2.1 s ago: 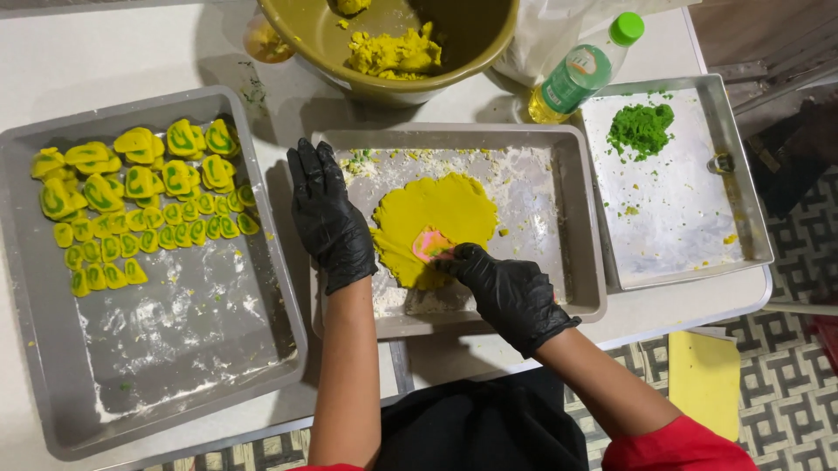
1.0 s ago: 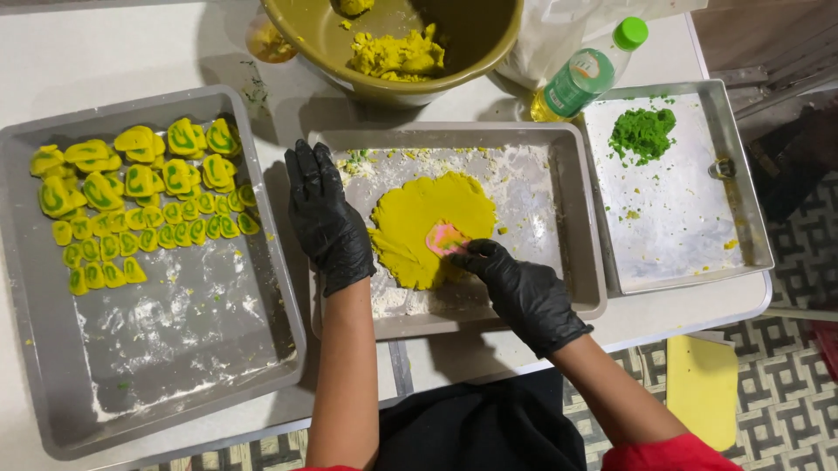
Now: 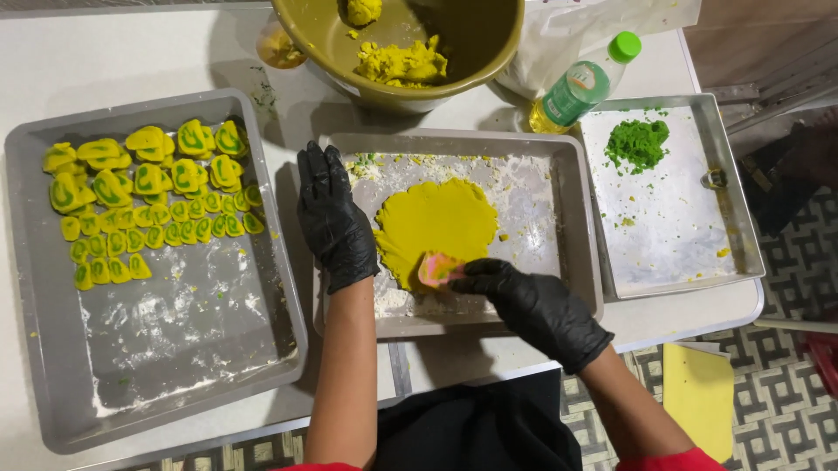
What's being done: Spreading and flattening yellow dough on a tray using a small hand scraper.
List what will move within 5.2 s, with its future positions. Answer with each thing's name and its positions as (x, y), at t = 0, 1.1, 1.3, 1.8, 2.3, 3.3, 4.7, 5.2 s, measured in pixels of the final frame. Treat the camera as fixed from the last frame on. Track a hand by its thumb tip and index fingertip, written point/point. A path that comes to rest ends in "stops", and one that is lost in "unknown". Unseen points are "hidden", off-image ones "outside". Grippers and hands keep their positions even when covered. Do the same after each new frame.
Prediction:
small pink scraper: (439, 270) (476, 236) (471, 247) (481, 239) (474, 262) (450, 279) (414, 271) (393, 265)
left hand: (331, 187)/(328, 152) (333, 186)/(327, 155) (333, 186)/(327, 152) (333, 185)/(327, 154) (312, 196)/(301, 157) (336, 184)/(328, 150) stops
right hand: (487, 297)/(459, 267) (506, 269)/(499, 240) (509, 273)/(503, 245) (518, 263)/(500, 246) (525, 282)/(489, 263) (486, 289)/(469, 273) (456, 302)/(438, 272) (413, 295)/(421, 256)

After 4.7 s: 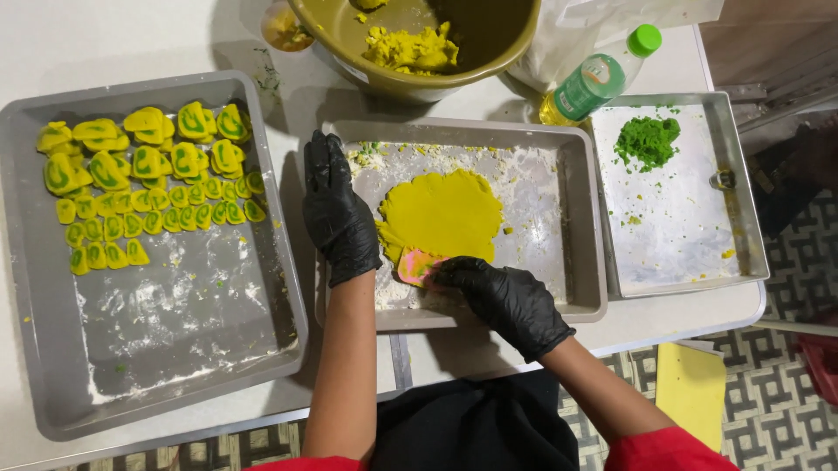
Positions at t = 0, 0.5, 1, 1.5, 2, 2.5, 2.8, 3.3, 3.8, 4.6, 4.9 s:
small pink scraper: (419, 268) (398, 262) (388, 244) (389, 230) (383, 217) (380, 214) (389, 216) (399, 230) (390, 243) (380, 197) (381, 247)
left hand: (338, 179)/(333, 139) (336, 177)/(332, 140) (336, 177)/(328, 141) (334, 178)/(329, 143) (337, 178)/(327, 144) (338, 180)/(327, 145) (334, 180)/(327, 143) (334, 174)/(320, 137) stops
right hand: (461, 300)/(443, 270) (418, 293)/(427, 252) (414, 276)/(410, 241) (415, 276)/(413, 230) (406, 265)/(403, 218) (395, 266)/(392, 224) (407, 269)/(405, 229) (423, 285)/(421, 248) (409, 272)/(413, 240) (402, 241)/(400, 195) (406, 270)/(398, 228)

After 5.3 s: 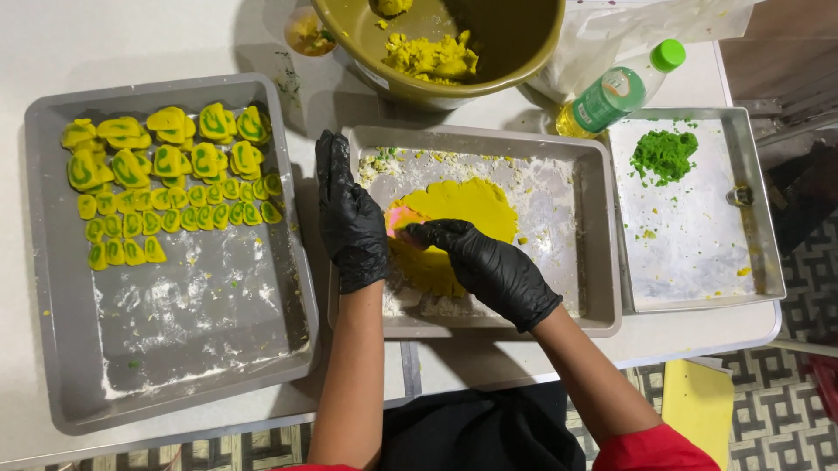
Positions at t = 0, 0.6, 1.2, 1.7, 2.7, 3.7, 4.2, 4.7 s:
small pink scraper: (403, 224) (404, 211) (422, 238) (438, 219) (463, 203) (434, 196) (406, 223) (399, 247)
left hand: (355, 172)/(339, 137) (356, 170)/(341, 136) (357, 174)/(346, 135) (355, 173)/(347, 134) (361, 176)/(356, 135) stops
right hand: (452, 262)/(437, 226) (433, 247)/(437, 216) (460, 259)/(467, 220) (467, 259)/(477, 214) (495, 243)/(491, 208) (464, 236)/(452, 204) (460, 244)/(443, 217) (463, 250)/(440, 229)

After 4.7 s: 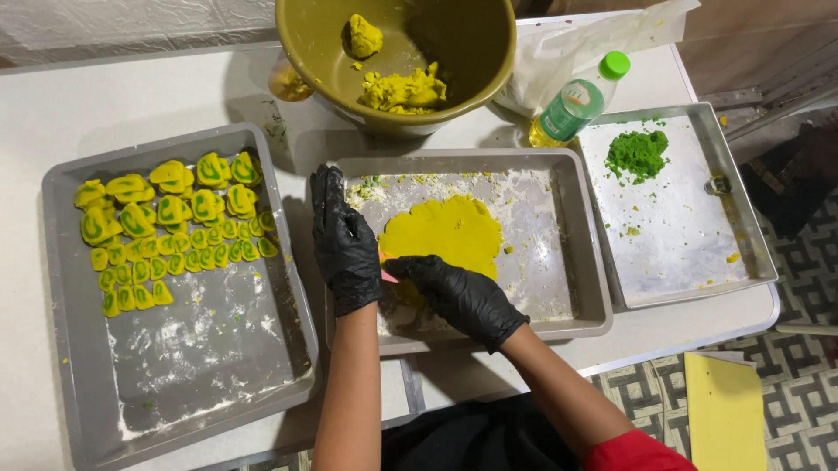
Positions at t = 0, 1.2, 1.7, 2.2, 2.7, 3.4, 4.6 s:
small pink scraper: (389, 270) (450, 252) (458, 238) (480, 224) (473, 228) (465, 236) (503, 217)
left hand: (348, 202)/(334, 167) (349, 204)/(339, 167) (348, 204)/(339, 169) (349, 204)/(339, 169) (350, 204)/(340, 168) (356, 204)/(346, 171) (360, 209)/(355, 174)
right hand: (450, 267)/(426, 249) (469, 301)/(457, 267) (481, 277)/(470, 251) (514, 260)/(502, 239) (501, 272)/(502, 233) (496, 279)/(489, 251) (510, 255)/(517, 225)

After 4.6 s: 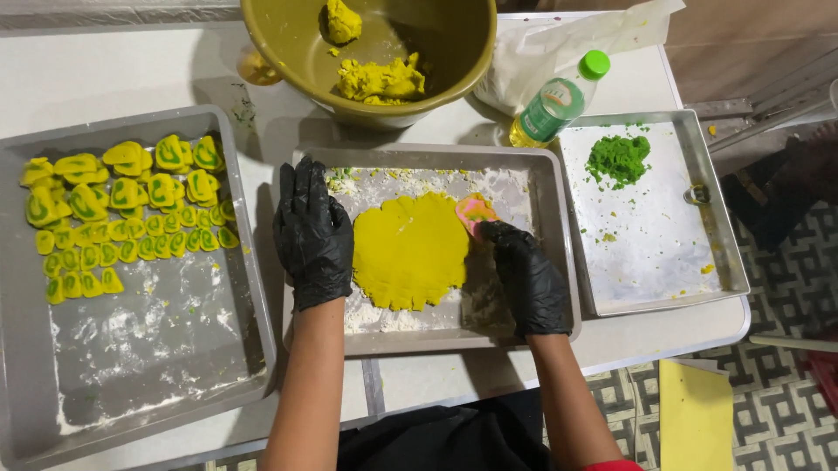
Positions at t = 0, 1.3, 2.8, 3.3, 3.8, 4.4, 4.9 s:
small pink scraper: (475, 216) (450, 239) (408, 287) (440, 259) (475, 259) (432, 273) (373, 270)
right hand: (481, 256)/(489, 225) (478, 291)/(479, 259) (448, 292)/(437, 276) (494, 289)/(483, 266) (501, 292)/(492, 262) (461, 292)/(458, 258) (411, 288)/(406, 268)

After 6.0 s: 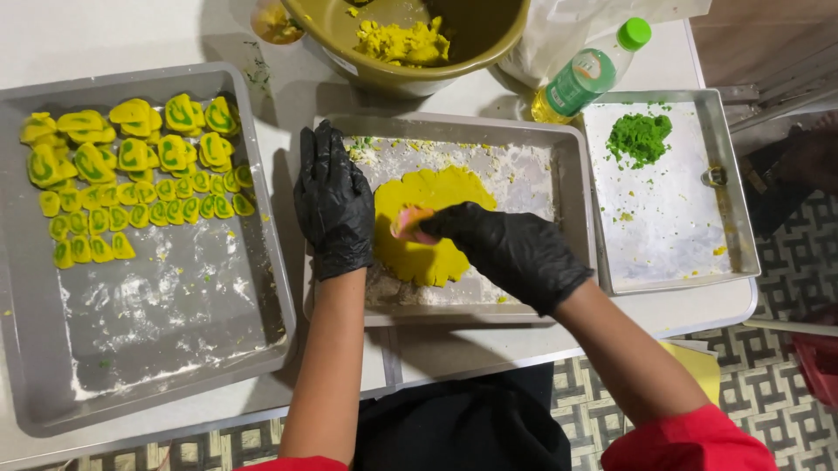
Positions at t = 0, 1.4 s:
small pink scraper: (414, 224) (426, 202)
right hand: (446, 254)/(437, 213) (468, 234)/(435, 207)

